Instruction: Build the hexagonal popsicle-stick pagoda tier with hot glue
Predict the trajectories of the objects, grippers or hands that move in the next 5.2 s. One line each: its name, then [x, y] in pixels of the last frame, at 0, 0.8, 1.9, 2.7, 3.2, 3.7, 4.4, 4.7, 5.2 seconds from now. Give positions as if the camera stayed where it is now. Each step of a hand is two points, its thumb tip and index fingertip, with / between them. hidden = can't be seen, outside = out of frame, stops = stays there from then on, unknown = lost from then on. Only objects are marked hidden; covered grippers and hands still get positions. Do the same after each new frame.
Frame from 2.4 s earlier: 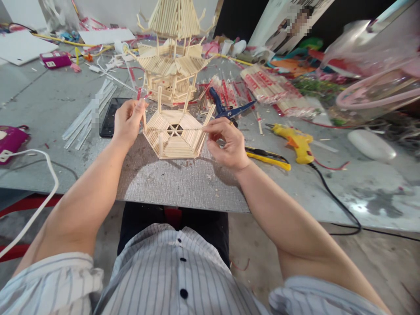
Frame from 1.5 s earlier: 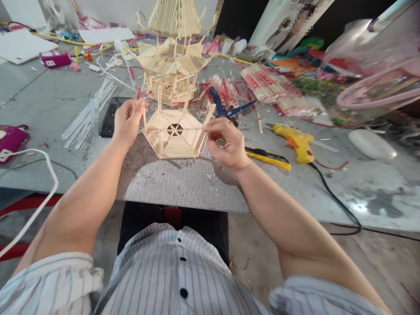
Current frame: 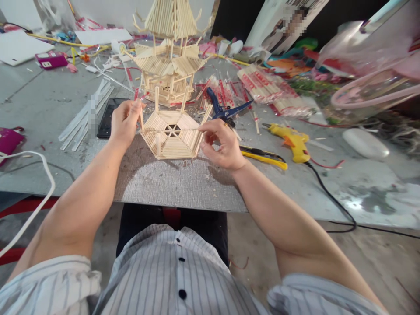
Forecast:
hexagonal wooden-stick pagoda tier with upright posts: [172, 131] [172, 131] [171, 134] [170, 141] [169, 135] [171, 119] [169, 121] [174, 120] [190, 103]
left hand: [139, 100]/[144, 110] [143, 103]/[144, 113] [145, 111]/[143, 120] [144, 121]/[145, 115] [141, 112]/[139, 124] [137, 106]/[138, 117] [141, 110]/[141, 122] [145, 106]/[143, 121] [146, 77]/[147, 102]
right hand: [203, 145]/[197, 134] [203, 145]/[197, 131] [211, 134]/[208, 119] [220, 118]/[212, 122] [218, 120]/[212, 122] [214, 127]/[208, 131] [199, 128]/[208, 124] [208, 127]/[209, 126] [246, 107]/[245, 110]

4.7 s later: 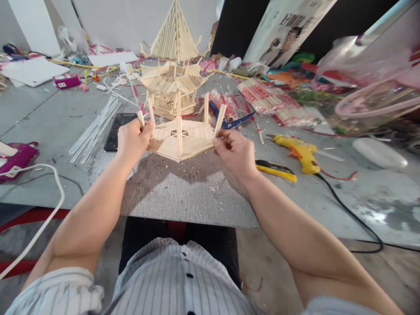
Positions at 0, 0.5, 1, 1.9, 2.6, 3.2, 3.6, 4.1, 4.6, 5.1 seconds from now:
hexagonal wooden-stick pagoda tier with upright posts: [179, 134] [195, 120] [185, 137] [179, 149] [179, 150] stops
left hand: [152, 122]/[150, 135] [154, 99]/[154, 120] [156, 121]/[153, 135] [153, 133]/[152, 130] [159, 131]/[154, 136] [150, 122]/[147, 120] [147, 118]/[148, 130] unknown
right hand: [213, 140]/[213, 139] [250, 124]/[249, 127] [224, 145]/[224, 143] [209, 160]/[210, 161] [206, 162]/[211, 163] [222, 146]/[215, 153] [191, 139]/[192, 143] [178, 144]/[174, 139] [176, 124]/[176, 128] [291, 125]/[284, 136]

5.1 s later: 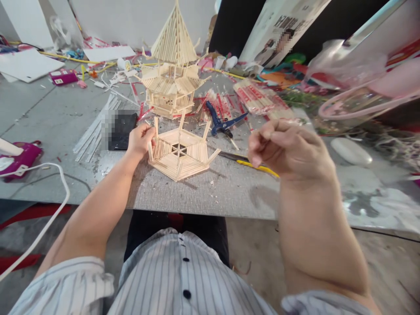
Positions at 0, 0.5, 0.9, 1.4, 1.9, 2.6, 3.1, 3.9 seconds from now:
right hand: [275, 133]/[270, 140] [390, 111]/[388, 134] [215, 161]/[212, 151] [215, 154]/[211, 159] [223, 134]/[220, 134] [221, 137]/[214, 146] [197, 121]/[194, 124] [202, 120]/[203, 124]

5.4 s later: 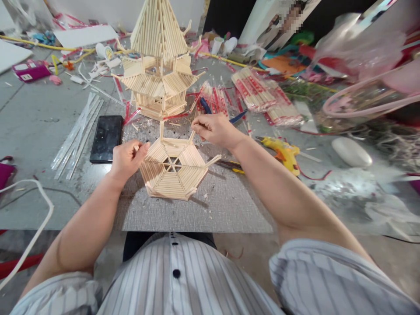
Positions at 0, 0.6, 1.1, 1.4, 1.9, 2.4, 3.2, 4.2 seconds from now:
left hand: [148, 146]/[142, 156] [148, 146]/[143, 155] [149, 146]/[143, 155] [149, 148]/[145, 151] [147, 149]/[146, 148] [134, 142]/[145, 147] stops
right hand: [192, 128]/[194, 133] [193, 128]/[194, 133] [193, 128]/[195, 132] [193, 131]/[191, 129] [193, 128]/[192, 127] [194, 122]/[194, 124] [194, 123]/[196, 128] [195, 124]/[196, 127]

